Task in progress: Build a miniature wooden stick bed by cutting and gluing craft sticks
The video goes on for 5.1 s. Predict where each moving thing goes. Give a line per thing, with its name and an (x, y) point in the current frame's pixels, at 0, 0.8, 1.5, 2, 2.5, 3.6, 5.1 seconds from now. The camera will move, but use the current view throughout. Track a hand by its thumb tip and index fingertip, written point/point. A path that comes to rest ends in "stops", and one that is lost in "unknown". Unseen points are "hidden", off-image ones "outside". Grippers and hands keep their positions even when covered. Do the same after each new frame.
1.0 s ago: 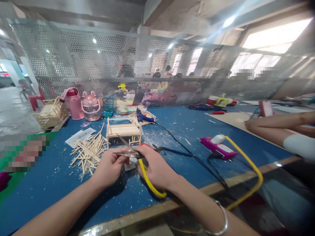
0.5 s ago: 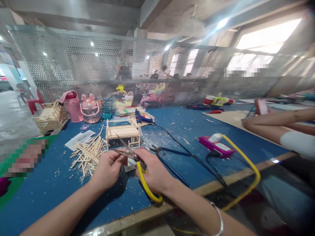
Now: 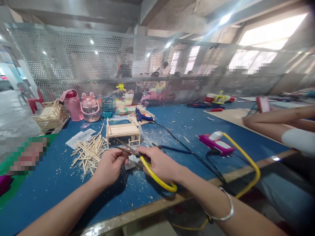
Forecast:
scissors with yellow and red handles: (142, 157) (139, 158) (139, 155) (145, 146) (162, 136) (179, 142) (179, 142)
short wooden stick: (127, 154) (125, 153) (124, 153) (129, 148) (125, 147) (129, 143) (129, 143)
left hand: (127, 154)/(126, 164) (124, 152)/(126, 160) (125, 155)/(129, 160) (129, 149)/(129, 146) (126, 147)/(125, 150) (127, 144)/(127, 143) (127, 145)/(127, 145)
right hand: (142, 165)/(133, 160) (139, 162)/(130, 156) (139, 163)/(130, 153) (138, 154)/(135, 149) (156, 142)/(155, 136) (147, 149)/(149, 148) (139, 145)/(141, 146)

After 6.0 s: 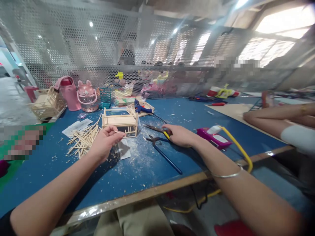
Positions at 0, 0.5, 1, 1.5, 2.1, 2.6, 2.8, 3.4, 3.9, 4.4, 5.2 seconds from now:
scissors with yellow and red handles: (166, 132) (166, 131) (170, 120) (127, 120) (128, 135) (129, 137) (130, 137) (126, 137) (130, 139) (171, 131) (157, 123)
short wooden stick: (124, 134) (116, 130) (116, 128) (120, 132) (118, 129) (120, 136) (120, 137) (119, 139) (121, 135) (117, 131) (126, 140)
left hand: (124, 133)/(117, 131) (117, 128)/(108, 132) (116, 128)/(113, 126) (120, 129)/(120, 131) (118, 131)/(122, 130) (120, 134)/(125, 134) (121, 134)/(126, 133) (120, 136)/(128, 133) (121, 135)/(126, 142) (119, 132)/(121, 129) (127, 140)/(129, 149)
right hand: (172, 136)/(162, 128) (175, 136)/(163, 128) (164, 128)/(164, 123) (117, 129)/(121, 120) (121, 147)/(123, 132) (122, 152)/(126, 132) (122, 153)/(126, 132) (121, 156)/(124, 132) (123, 153)/(124, 138) (174, 135)/(171, 129) (146, 114)/(143, 105)

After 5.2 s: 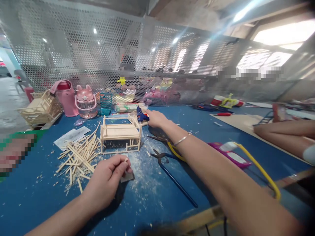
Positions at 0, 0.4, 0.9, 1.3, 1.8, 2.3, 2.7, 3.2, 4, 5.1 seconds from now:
blue hot glue gun: (142, 116) (145, 107) (158, 105) (177, 96) (187, 117) (138, 144) (135, 145) (135, 145) (136, 144) (152, 106)
short wooden stick: (127, 160) (128, 161) (126, 158) (107, 136) (110, 152) (115, 153) (115, 154) (115, 153) (116, 154) (126, 147)
left hand: (128, 161)/(130, 172) (130, 161)/(132, 173) (129, 160)/(131, 171) (110, 141)/(113, 147) (110, 153)/(112, 158) (110, 156)/(112, 156) (110, 157)/(112, 156) (110, 157)/(112, 157) (109, 157)/(111, 157) (123, 147)/(126, 147)
right hand: (149, 123)/(145, 114) (145, 112)/(146, 115) (158, 105)/(155, 111) (173, 104)/(177, 98) (187, 119)/(185, 123) (144, 148)/(147, 151) (140, 148)/(144, 150) (140, 149)/(143, 150) (140, 148)/(143, 150) (151, 110)/(152, 106)

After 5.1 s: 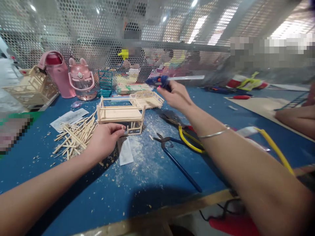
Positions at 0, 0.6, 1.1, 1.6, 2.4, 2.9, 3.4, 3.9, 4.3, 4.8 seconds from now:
blue hot glue gun: (159, 82) (156, 93) (155, 93) (155, 93) (158, 92) (149, 99) (151, 103) stops
right hand: (158, 88)/(159, 83) (154, 99)/(155, 94) (154, 99)/(155, 93) (154, 100)/(154, 93) (159, 100)/(156, 92) (158, 103)/(152, 93) (144, 119)/(136, 116) (131, 130)/(124, 129) stops

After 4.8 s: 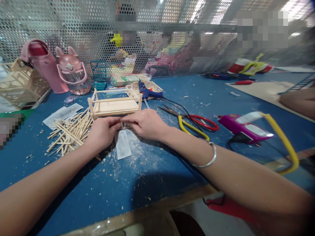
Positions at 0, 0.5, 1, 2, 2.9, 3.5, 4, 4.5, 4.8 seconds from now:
thin wooden stick: hidden hidden hidden hidden hidden hidden (97, 131) (124, 135) (128, 132)
left hand: (121, 124)/(127, 119) (120, 125)/(123, 120) (123, 125)/(125, 118) (90, 128)/(92, 125) (84, 113)/(84, 120) (60, 150)/(65, 154) (84, 140)/(88, 145) (119, 135)/(124, 137) (97, 140)/(100, 144)
right hand: (128, 123)/(119, 122) (136, 115)/(129, 116) (142, 101)/(144, 97) (132, 109)/(138, 108) (135, 104)/(141, 108) (126, 113)/(137, 110) (98, 138)/(106, 145) (126, 134)/(135, 147) (132, 139)/(134, 144)

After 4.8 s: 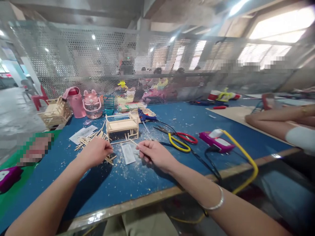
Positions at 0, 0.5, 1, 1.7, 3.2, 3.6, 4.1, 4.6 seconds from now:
short wooden stick: hidden (124, 144) (132, 155) (137, 137) (124, 136) stops
left hand: (114, 148)/(114, 152) (130, 146)/(131, 151) (135, 156)/(134, 164) (133, 143)/(134, 145) (124, 136)/(124, 134) (126, 137)/(126, 135) stops
right hand: (137, 146)/(138, 150) (151, 146)/(146, 145) (164, 142)/(164, 144) (136, 127)/(136, 130) (136, 137)/(137, 139) (136, 137)/(138, 140) (137, 138)/(139, 141) (137, 138)/(140, 141)

